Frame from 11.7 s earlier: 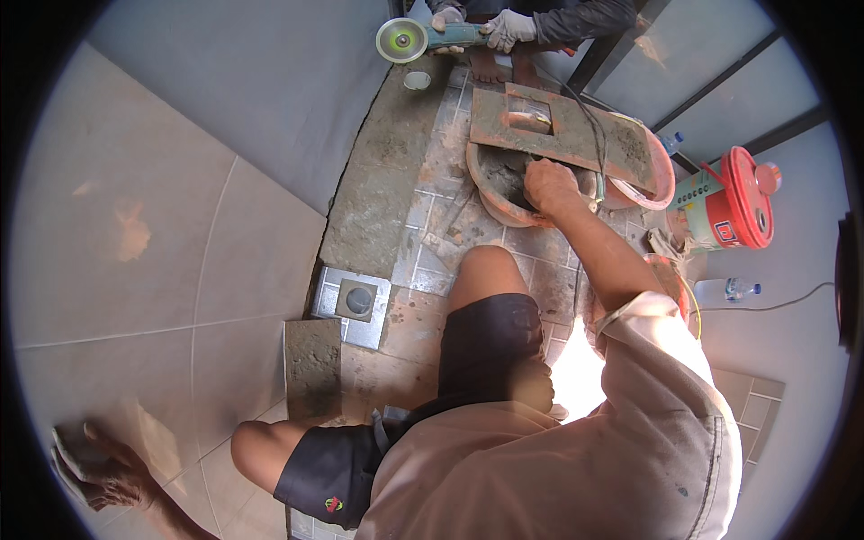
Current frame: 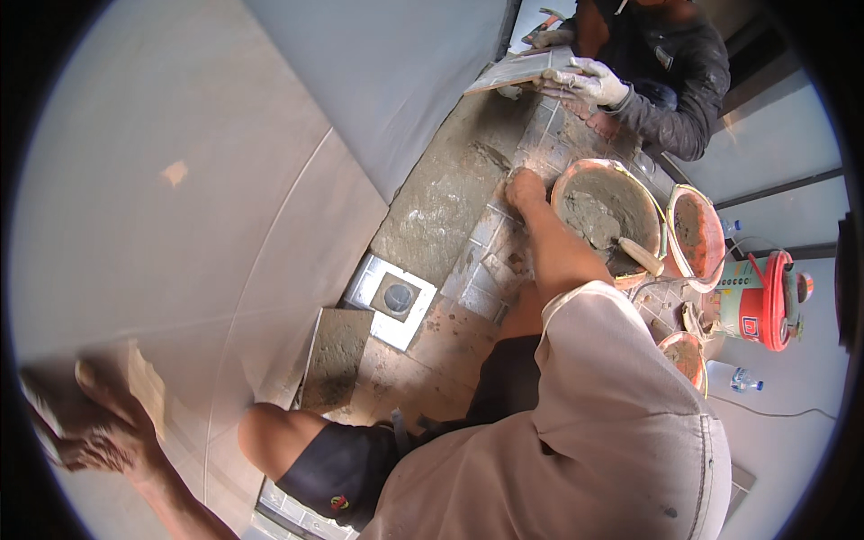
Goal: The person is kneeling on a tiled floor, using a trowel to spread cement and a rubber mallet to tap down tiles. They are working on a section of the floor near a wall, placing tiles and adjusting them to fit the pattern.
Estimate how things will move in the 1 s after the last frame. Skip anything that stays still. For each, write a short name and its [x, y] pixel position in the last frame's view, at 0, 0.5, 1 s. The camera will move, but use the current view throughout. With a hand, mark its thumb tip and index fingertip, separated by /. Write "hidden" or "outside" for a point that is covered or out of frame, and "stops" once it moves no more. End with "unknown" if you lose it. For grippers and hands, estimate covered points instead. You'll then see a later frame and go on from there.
cement-covered steel trowel: [497, 161] [508, 165] [511, 188]
right hand: [512, 184]/[514, 177] [515, 189]/[514, 191] [507, 197]/[502, 204]

